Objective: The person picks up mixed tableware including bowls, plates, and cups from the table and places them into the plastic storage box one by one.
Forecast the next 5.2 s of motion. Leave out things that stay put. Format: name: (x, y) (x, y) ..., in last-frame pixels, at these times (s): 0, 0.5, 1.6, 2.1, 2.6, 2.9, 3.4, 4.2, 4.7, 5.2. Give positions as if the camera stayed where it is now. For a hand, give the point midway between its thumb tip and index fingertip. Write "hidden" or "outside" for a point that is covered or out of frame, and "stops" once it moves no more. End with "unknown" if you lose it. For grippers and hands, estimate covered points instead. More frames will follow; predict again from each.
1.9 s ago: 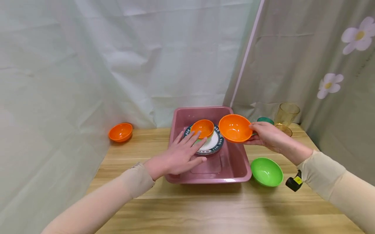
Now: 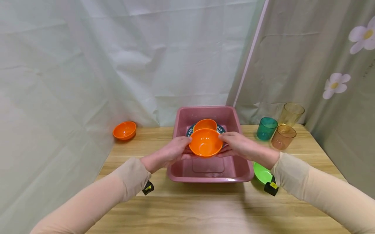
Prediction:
orange plastic bowl: (206, 142) (201, 134) (207, 123) (205, 126) stops
left hand: (189, 141) (185, 133) (191, 122) (189, 127) (189, 128) (190, 131) (189, 118) (191, 140) (191, 155) unknown
right hand: (210, 138) (218, 136) (221, 144) (221, 145) unknown

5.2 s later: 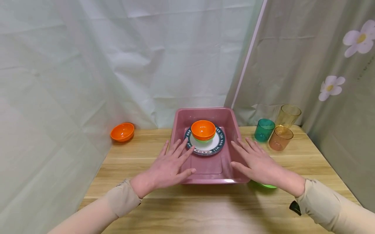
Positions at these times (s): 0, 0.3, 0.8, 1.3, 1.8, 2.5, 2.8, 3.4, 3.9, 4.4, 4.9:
orange plastic bowl: (122, 133) (122, 133) (122, 133) (122, 133) (122, 133) (122, 133) (122, 133) (122, 133) (125, 132) (130, 136) (130, 137)
right hand: (226, 153) (222, 152) (200, 143) (180, 138) (163, 142) (145, 148) (143, 151) (145, 153) unknown

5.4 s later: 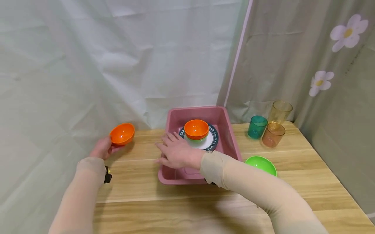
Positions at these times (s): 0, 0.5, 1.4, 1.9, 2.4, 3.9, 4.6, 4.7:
orange plastic bowl: (122, 135) (130, 129) (173, 136) (191, 143) (194, 143) (196, 143) (202, 130) (202, 127)
left hand: (106, 135) (115, 129) (159, 133) (177, 139) (179, 139) (182, 140) (179, 136) (181, 139)

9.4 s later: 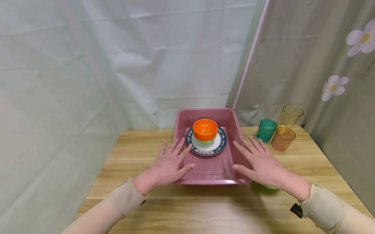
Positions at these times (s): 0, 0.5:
left hand: (187, 155) (204, 164)
right hand: (228, 154) (251, 146)

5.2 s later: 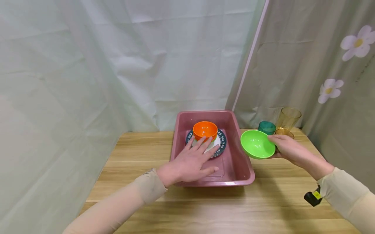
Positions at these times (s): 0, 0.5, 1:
green plastic bowl: (258, 144) (234, 144) (221, 147)
left hand: (212, 158) (190, 149) (184, 148)
right hand: (260, 139) (235, 137) (222, 140)

